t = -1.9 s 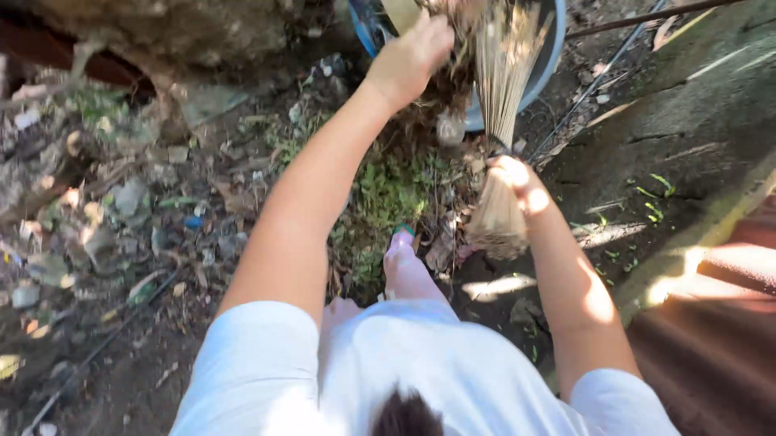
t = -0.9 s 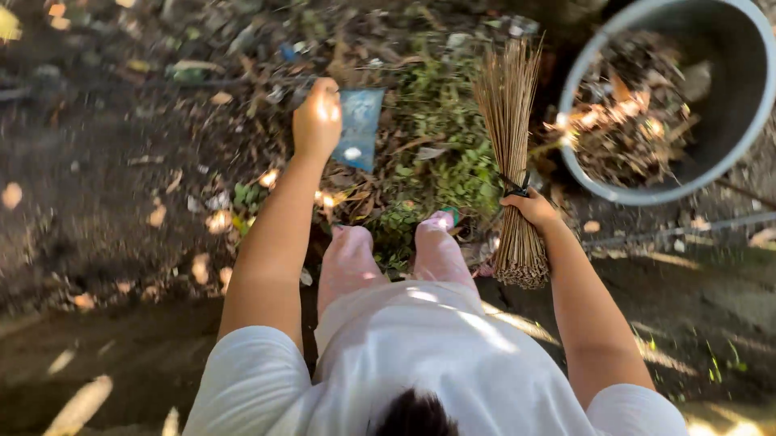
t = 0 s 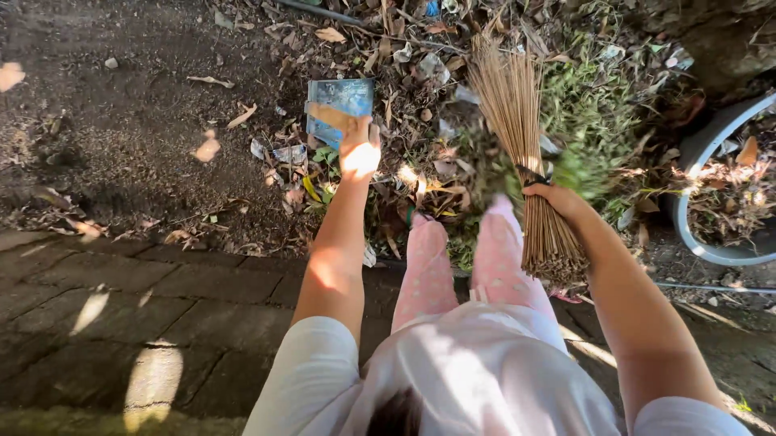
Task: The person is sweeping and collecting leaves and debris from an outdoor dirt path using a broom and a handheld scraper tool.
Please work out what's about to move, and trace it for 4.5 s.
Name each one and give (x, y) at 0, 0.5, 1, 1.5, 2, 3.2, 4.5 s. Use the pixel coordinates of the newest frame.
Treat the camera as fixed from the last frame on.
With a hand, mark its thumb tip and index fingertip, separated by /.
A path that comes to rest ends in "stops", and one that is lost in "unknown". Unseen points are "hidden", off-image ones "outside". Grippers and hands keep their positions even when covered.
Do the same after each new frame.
stick broom with black tie: (527, 160) (535, 165) (582, 164) (612, 100) (596, 147) (485, 204) (775, 322)
blue dustpan with wooden handle: (339, 111) (330, 114) (330, 115) (317, 100) (305, 114) (348, 121) outside
large clump of green weeds: (564, 133) (564, 133) (564, 133) (564, 133) (564, 133) (395, 156) (684, 154)
left hand: (372, 125)/(365, 116) (359, 132)/(360, 128) (375, 138)/(355, 118) (329, 113)/(330, 113) (326, 136)/(315, 132) (465, 141)/(444, 132) outside
right hand: (526, 190)/(527, 204) (533, 193)/(531, 202) (578, 183)/(576, 196) (638, 96)/(615, 95) (593, 143)/(582, 154) (477, 190)/(475, 205) (758, 361)/(725, 359)

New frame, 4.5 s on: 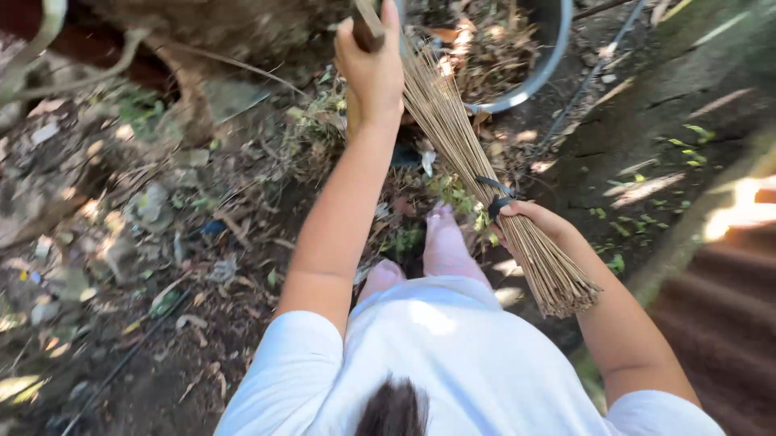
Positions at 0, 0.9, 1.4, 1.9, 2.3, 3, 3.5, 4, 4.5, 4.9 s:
stick broom with black tie: (481, 176) (557, 105) (548, 93) (532, 132) (451, 197) (418, 213) (396, 220) (497, 147) (557, 121) (506, 75)
blue dustpan with wooden handle: (364, 27) (480, 64) (441, 65) (331, 165) (309, 171) (301, 175) (300, 168) (395, 46) (418, 69) (404, 27)
large clump of green weeds: (352, 145) (376, 94) (376, 94) (376, 94) (376, 94) (376, 94) (334, 102) (449, 38) outside outside
left hand: (388, 13)/(376, 22) outside outside (333, 136)/(320, 122) (336, 174)/(322, 164) (318, 195)/(314, 198) (333, 178)/(331, 188) (409, 76)/(400, 91) (426, 82)/(422, 86) (372, 54)/(366, 66)
right hand: (503, 211)/(498, 226) (555, 145)/(553, 144) (541, 133)/(544, 131) (526, 165)/(522, 175) (443, 222)/(443, 225) (427, 239)/(431, 235) (419, 264)/(419, 256) (500, 214)/(496, 194) (543, 167)/(553, 163) (508, 144)/(533, 106)

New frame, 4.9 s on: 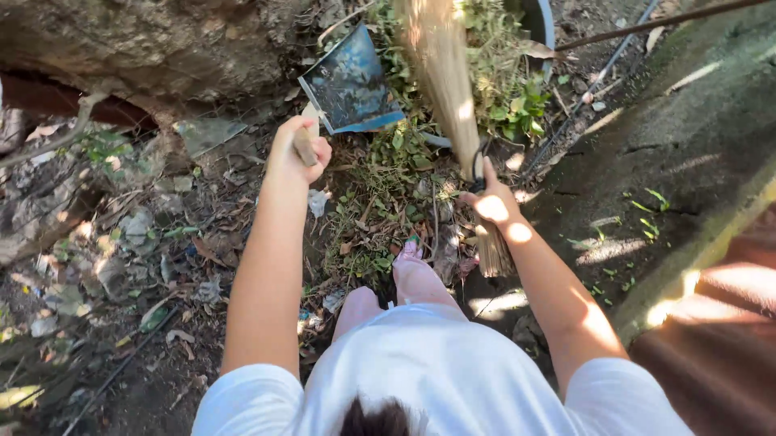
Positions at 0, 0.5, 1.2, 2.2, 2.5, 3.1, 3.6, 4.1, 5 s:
stick broom with black tie: (461, 127) (472, 101) (410, 178) (486, 145) (472, 190) (509, 231) (432, 293) (410, 331) (197, 395)
blue dustpan with wooden handle: (344, 90) (298, 128) (297, 165) (318, 154) (341, 124) (349, 117) (312, 159) (351, 167) (372, 273)
large clump of green weeds: (467, 67) (422, 54) (446, 60) (455, 62) (429, 85) stops
left hand: (310, 120)/(309, 127) (275, 173)/(276, 179) (283, 182)/(282, 191) (307, 174)/(306, 181) (322, 147)/(321, 158) (314, 115)/(312, 124) (294, 142)/(285, 145) (352, 192)/(346, 195) (347, 265)/(341, 262)
right hand: (461, 197)/(489, 158) (460, 111)/(480, 107) (431, 220)/(439, 183) (485, 192)/(491, 183) (472, 221)/(485, 206) (479, 271)/(510, 257) (386, 333)/(411, 344) (366, 361)/(394, 369) (215, 394)/(201, 396)

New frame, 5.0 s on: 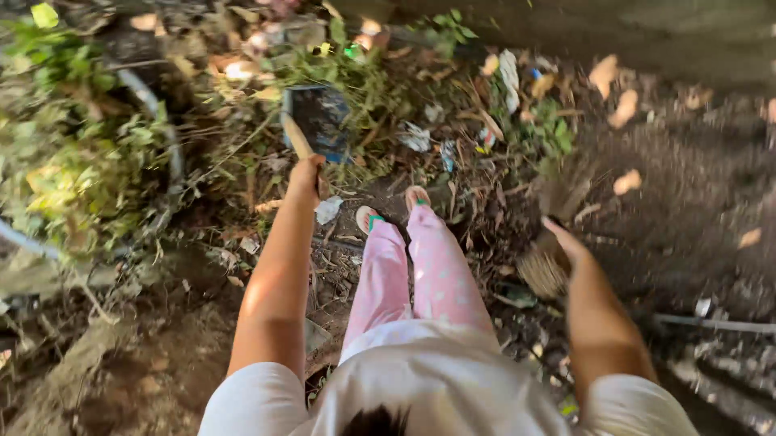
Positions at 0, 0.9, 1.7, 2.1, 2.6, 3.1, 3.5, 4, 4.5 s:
stick broom with black tie: (552, 236) (600, 253) (456, 187) (553, 202) (583, 176) (573, 153) (516, 137) (397, 127) (392, 163)
blue dustpan with wooden handle: (313, 125) (389, 81) (379, 84) (379, 83) (356, 79) (349, 67) (319, 51) (300, 46) (280, 82)
small clump of green weeds and litter: (370, 97) (370, 97) (413, 79) (432, 81) (428, 77) (428, 77) (428, 77) (353, 37) (330, 45)
crumpled white wrapper: (509, 79) (509, 79) (484, 53) (460, 58) stops
left hand: (322, 157)/(321, 165) (383, 115)/(376, 115) (367, 104)/(361, 115) (376, 103)/(375, 112) (351, 83)/(350, 95) (379, 60)/(367, 52) (362, 73)/(351, 57) (340, 68)/(326, 58) (323, 83)/(309, 84)
right hand: (542, 219)/(557, 230) (586, 271)/(577, 281) (449, 220)/(447, 225) (555, 241)/(550, 243) (574, 210)/(570, 219) (559, 161)/(557, 172) (512, 153)/(513, 168) (385, 131)/(384, 140) (397, 168)/(404, 187)

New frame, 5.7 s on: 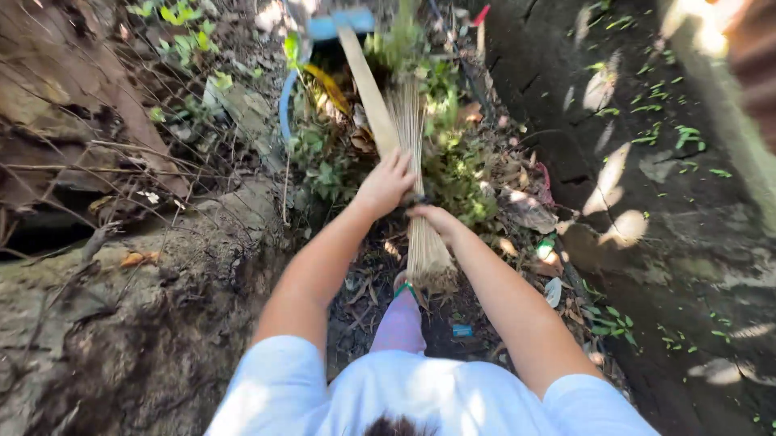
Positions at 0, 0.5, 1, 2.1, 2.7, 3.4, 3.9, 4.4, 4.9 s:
stick broom with black tie: (416, 188) (466, 196) (475, 258) (429, 182) (600, 330) (591, 395) (483, 241) (490, 245) (556, 317)
blue dustpan with wooden handle: (352, 48) (354, 93) (327, 66) (349, 98) (478, 146) (524, 95) (515, 114) (511, 114) (523, 106)
left hand: (403, 192)/(409, 176) (365, 204)/(354, 184) (347, 196)/(328, 193) (357, 226)/(340, 215) (447, 260)/(433, 247) (482, 185)/(470, 155) (479, 172)/(472, 147) (469, 187)/(461, 162) (483, 175)/(474, 160)
right hand: (410, 212)/(407, 214) (475, 253)/(487, 237) (473, 277)/(472, 273) (430, 179)/(424, 180) (616, 354)/(606, 363) (586, 392)/(570, 394) (475, 234)/(467, 245) (483, 259)/(473, 267) (548, 342)/(545, 344)

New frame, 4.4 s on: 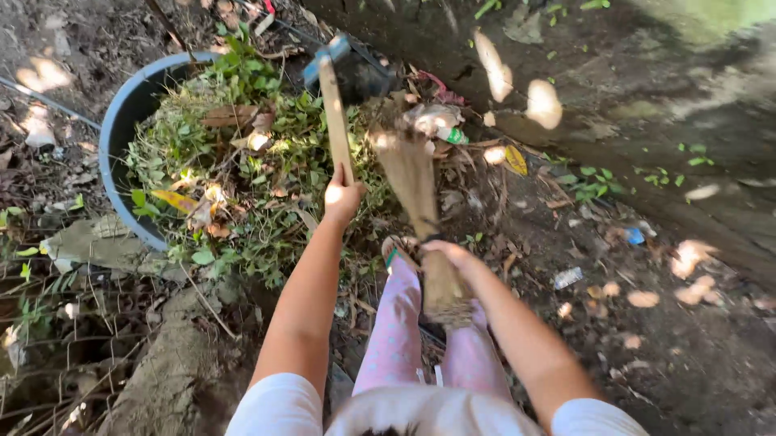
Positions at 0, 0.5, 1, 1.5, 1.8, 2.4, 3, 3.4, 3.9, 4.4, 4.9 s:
stick broom with black tie: (424, 224) (530, 253) (573, 209) (570, 195) (556, 160) (485, 79) (419, 73) (388, 129) (398, 60) (451, 171) (485, 146)
blue dustpan with wooden handle: (343, 75) (323, 94) (359, 231) (419, 355) (431, 321) (404, 268) (395, 271) (373, 320) (370, 338) (383, 314) (387, 318)
left hand: (361, 185)/(337, 162) (344, 202)/(328, 185) (401, 303)/(405, 311) (428, 409)/(434, 415) (430, 357)/(436, 366) (400, 293)/(409, 294) (393, 277)/(372, 290) (400, 284)/(376, 290) (371, 330)/(365, 333) (403, 338)/(399, 341) (392, 295)/(384, 308)
right hand: (426, 246)/(423, 257) (537, 286)/(536, 283) (643, 261)/(634, 216) (643, 250)/(640, 198) (616, 204)/(607, 148) (537, 122)/(520, 67) (474, 110)/(456, 72) (451, 146)/(425, 117) (443, 84)/(432, 34) (478, 184)/(468, 166) (522, 152)/(516, 150)

